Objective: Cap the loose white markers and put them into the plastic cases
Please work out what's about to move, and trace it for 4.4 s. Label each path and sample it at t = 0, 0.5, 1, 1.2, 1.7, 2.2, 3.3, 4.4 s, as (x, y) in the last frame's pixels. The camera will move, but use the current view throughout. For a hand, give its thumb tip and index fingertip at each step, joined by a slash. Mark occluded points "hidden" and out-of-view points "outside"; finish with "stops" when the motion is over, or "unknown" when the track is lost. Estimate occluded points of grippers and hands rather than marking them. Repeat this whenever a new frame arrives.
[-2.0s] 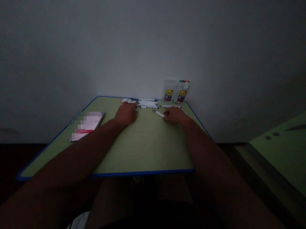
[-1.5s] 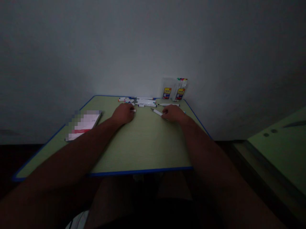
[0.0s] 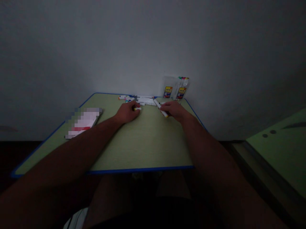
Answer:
white marker with yellow end: (161, 107) (160, 108) (161, 108) (161, 109) (160, 109) (160, 110) (155, 113) (152, 110)

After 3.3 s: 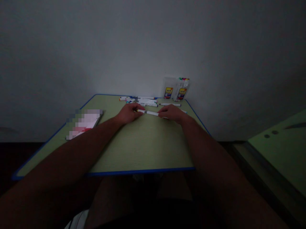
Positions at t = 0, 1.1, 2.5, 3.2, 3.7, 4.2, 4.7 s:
white marker with yellow end: (156, 114) (153, 111) (154, 111) (153, 111) (153, 109) (150, 109) (143, 107)
right hand: (159, 115)/(157, 115) (156, 112)/(156, 110) (160, 113)/(156, 111) (158, 112)/(156, 111) (158, 109)/(156, 108) stops

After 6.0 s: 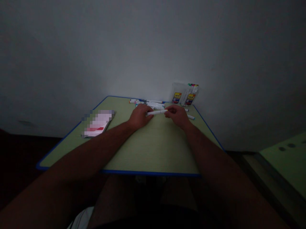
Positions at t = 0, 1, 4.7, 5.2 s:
white marker with yellow end: (156, 113) (160, 110) hidden (194, 89)
left hand: (152, 115)/(152, 113) (152, 114)/(153, 110) (156, 120)/(156, 117) (156, 120)/(156, 116)
right hand: (165, 112)/(165, 110) (173, 110)/(172, 109) unknown

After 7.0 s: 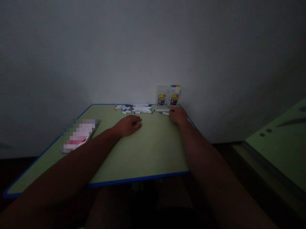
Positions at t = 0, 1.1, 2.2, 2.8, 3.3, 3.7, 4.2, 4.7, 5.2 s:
white marker with blue end: (167, 114) (160, 117) (157, 118) (157, 119) (157, 119) (157, 120) (156, 120) (151, 122) (150, 123)
white cap with blue tip: hidden hidden hidden hidden hidden hidden (134, 116) (133, 122) (131, 123)
left hand: (141, 124)/(142, 121) (141, 124)/(142, 121) (130, 117)/(127, 111) (124, 116)/(120, 111) (128, 115)/(124, 109) (125, 114)/(123, 112) (133, 117)/(132, 118) (134, 119)/(136, 121) (133, 121)/(133, 120)
right hand: (171, 113)/(170, 111) (157, 113)/(157, 115) (155, 115)/(156, 116) (155, 115)/(156, 116) (155, 115)/(156, 116) (155, 115)/(156, 115) (154, 115)/(154, 116) (150, 116)/(152, 117) (150, 117)/(151, 117)

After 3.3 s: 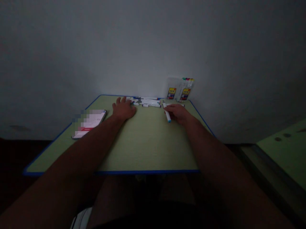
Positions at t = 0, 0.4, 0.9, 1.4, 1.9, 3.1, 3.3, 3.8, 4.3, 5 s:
white marker with blue end: (167, 113) (167, 113) (165, 113) (162, 115) (161, 115) (161, 116) (162, 115) (162, 115) (161, 112) (161, 112)
white cap with blue tip: hidden hidden (142, 109) (141, 115) stops
left hand: (135, 107)/(131, 101) (133, 107)/(131, 103) (141, 110)/(140, 111) (142, 112)/(144, 114) (141, 114)/(141, 112) stops

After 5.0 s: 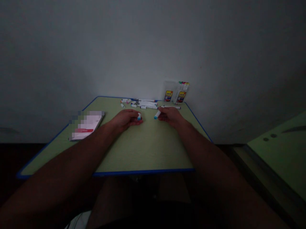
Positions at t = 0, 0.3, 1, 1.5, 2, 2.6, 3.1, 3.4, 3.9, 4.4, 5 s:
white marker with blue end: (158, 113) (158, 114) (158, 114) (159, 116) (158, 116) (158, 116) (157, 114) (157, 114) (156, 113) (153, 116) (152, 117)
left hand: (140, 116)/(140, 114) (140, 115)/(140, 114) (141, 115)/(139, 115) (140, 114)/(140, 114) (139, 114)/(138, 114) (140, 115)/(140, 113) (138, 118)/(140, 113) (137, 118)/(140, 113) (136, 113)/(135, 110) (137, 115)/(137, 111) (142, 118)/(140, 114)
right hand: (158, 109)/(159, 111) (157, 109)/(158, 111) (157, 109)/(157, 111) (157, 110)/(156, 113) (156, 110)/(157, 112) (156, 111)/(157, 112) (154, 113)/(155, 114) (154, 114)/(154, 114) (155, 114)/(156, 115) (154, 117)/(155, 117) (153, 119)/(153, 118)

